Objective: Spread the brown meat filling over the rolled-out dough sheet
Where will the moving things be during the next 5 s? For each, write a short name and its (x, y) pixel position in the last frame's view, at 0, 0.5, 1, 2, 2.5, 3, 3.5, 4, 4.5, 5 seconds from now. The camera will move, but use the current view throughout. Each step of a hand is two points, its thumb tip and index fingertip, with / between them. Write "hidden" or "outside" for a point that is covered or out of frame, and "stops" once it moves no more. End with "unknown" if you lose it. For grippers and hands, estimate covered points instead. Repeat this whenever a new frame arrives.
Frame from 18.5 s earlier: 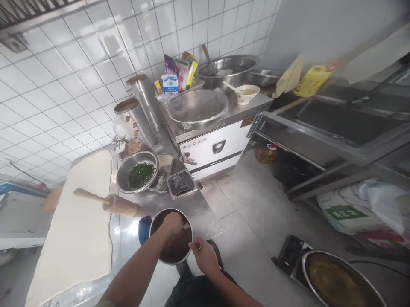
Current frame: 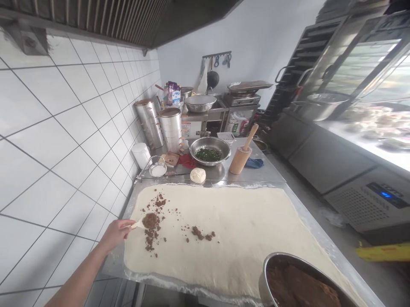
cream-colored spoon: (143, 223) (156, 213) (292, 287) outside outside outside outside outside (241, 236) (201, 213)
left hand: (131, 226)/(133, 223) (145, 214)/(150, 210) outside/(273, 295) outside outside outside outside outside (235, 246)/(222, 232) (197, 223)/(187, 212)

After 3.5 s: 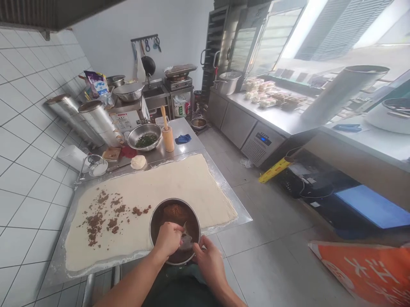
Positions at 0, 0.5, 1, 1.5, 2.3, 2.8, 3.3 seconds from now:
round metal bowl of brown filling: (175, 231) (183, 225) (210, 217) (215, 223) (222, 224) (235, 230) (225, 227)
cream-colored spoon: (184, 230) (186, 222) (137, 195) (109, 190) (135, 193) (142, 168) (107, 190)
left hand: (180, 233)/(185, 231) (173, 233)/(178, 231) (123, 203)/(126, 197) (98, 198)/(99, 193) (121, 199)/(124, 195) (132, 174)/(132, 172) (92, 204)/(98, 199)
right hand: (197, 245)/(201, 251) (204, 237)/(208, 243) (227, 235)/(236, 246) (230, 240)/(242, 253) (236, 244)/(248, 256) (249, 251)/(261, 268) (239, 245)/(249, 259)

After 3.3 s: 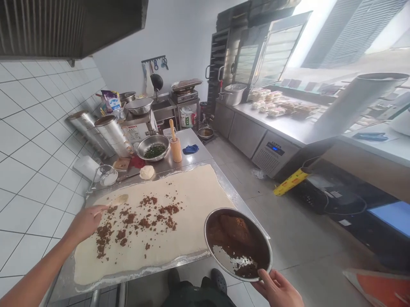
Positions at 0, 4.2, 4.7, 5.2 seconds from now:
round metal bowl of brown filling: (238, 245) hidden hidden (262, 255)
cream-colored spoon: (117, 200) (200, 171) (194, 177) (207, 203)
left hand: (103, 215)/(109, 210) (192, 172)/(193, 173) (187, 183)/(193, 183) (187, 221)/(196, 210)

